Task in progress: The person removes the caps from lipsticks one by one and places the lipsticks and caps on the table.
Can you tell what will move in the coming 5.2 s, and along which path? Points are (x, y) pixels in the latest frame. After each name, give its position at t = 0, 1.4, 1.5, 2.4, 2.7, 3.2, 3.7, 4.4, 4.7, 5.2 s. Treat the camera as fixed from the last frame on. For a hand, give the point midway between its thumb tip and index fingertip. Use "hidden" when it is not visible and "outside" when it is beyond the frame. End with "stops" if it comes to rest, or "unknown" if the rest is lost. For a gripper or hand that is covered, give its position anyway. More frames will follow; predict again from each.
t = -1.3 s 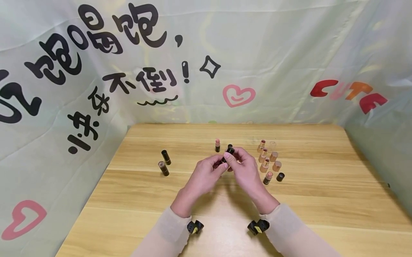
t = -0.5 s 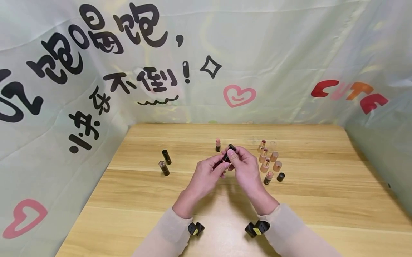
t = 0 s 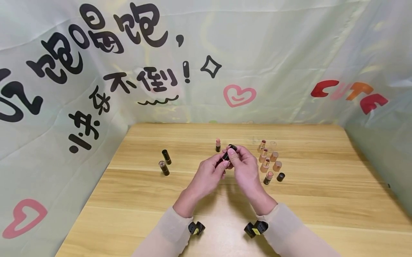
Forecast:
black and gold lipstick: (223, 161) (217, 154) (215, 153) (214, 151) (215, 152) stops
black lipstick cap: (230, 152) (236, 141) (235, 142) (233, 149) (233, 152) stops
left hand: (233, 160) (225, 157) (222, 156) (220, 153) (221, 155) (222, 157) (223, 157) (222, 158) (223, 158) (219, 157)
right hand: (231, 149) (239, 139) (238, 141) (236, 150) (236, 153) (235, 153) (236, 154) (235, 154) (235, 155) (236, 152)

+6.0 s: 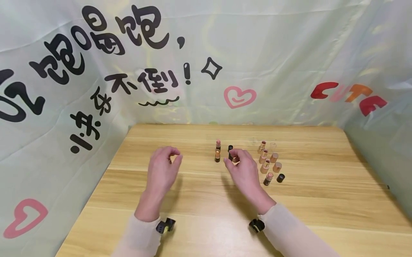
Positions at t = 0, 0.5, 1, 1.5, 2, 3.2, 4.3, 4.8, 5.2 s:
red lipstick in black tube: (166, 172) (166, 172) (166, 171) (168, 169) (187, 166) (213, 169) (220, 168) (221, 166) (217, 163)
translucent gray lipstick cap: (163, 165) (163, 165) (163, 165) (167, 164) (188, 160) (219, 161) (224, 160) (227, 155) (232, 149)
left hand: (183, 156) (165, 165) (168, 170) (171, 169) (191, 167) (223, 171) (228, 169) (228, 167) (223, 166)
right hand: (230, 157) (223, 164) (217, 165) (206, 168) (202, 166) (218, 163) (226, 158) (227, 154) (232, 148)

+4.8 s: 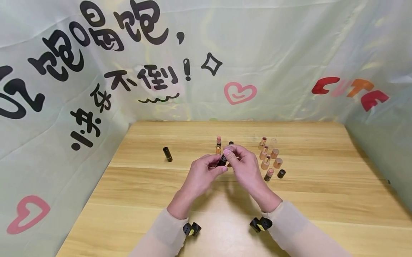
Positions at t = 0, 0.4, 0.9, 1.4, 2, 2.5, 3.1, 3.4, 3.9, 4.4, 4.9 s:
red lipstick in black tube: (221, 162) (218, 159) (212, 156) (215, 159) (216, 161) stops
translucent gray lipstick cap: (228, 151) (232, 146) (236, 150) (234, 159) (233, 161) stops
left hand: (229, 163) (224, 162) (218, 160) (221, 163) (223, 165) (223, 165) (223, 166) (223, 166) (217, 162) (201, 160) (173, 151)
right hand: (228, 150) (232, 144) (236, 150) (236, 159) (235, 163) (236, 164) (237, 165) (237, 165) (236, 164) (233, 156) (204, 154)

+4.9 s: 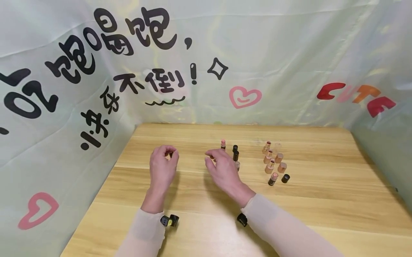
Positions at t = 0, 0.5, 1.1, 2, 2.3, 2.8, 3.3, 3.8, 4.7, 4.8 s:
black and gold lipstick: (174, 161) (174, 161) (174, 160) (181, 159) (188, 158) (201, 158) (218, 164) (225, 172) (228, 173) (228, 173)
black lipstick cap: (171, 154) (171, 154) (171, 154) (180, 152) (188, 151) (205, 151) (222, 156) (230, 164) stops
left hand: (179, 153) (174, 157) (176, 158) (186, 158) (192, 158) (208, 159) (226, 168) (234, 177) stops
right hand: (209, 157) (193, 157) (187, 159) (188, 157) (191, 153) (203, 154) (220, 160) (228, 168) stops

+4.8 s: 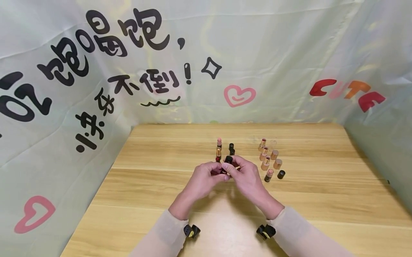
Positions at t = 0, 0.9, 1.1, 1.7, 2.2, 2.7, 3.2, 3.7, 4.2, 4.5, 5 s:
black and gold lipstick: (224, 171) (225, 169) (224, 169) (222, 166) (225, 164) (214, 161) (213, 167) (214, 170) (215, 175) stops
black lipstick cap: (228, 161) (231, 160) (231, 160) (232, 156) (239, 148) (244, 151) (242, 163) (239, 170) (236, 175) stops
left hand: (233, 175) (235, 174) (235, 174) (234, 167) (233, 169) (220, 163) (218, 171) (219, 175) (220, 178) stops
right hand: (226, 165) (230, 162) (231, 162) (233, 157) (238, 151) (245, 150) (242, 163) (240, 171) (238, 179) stops

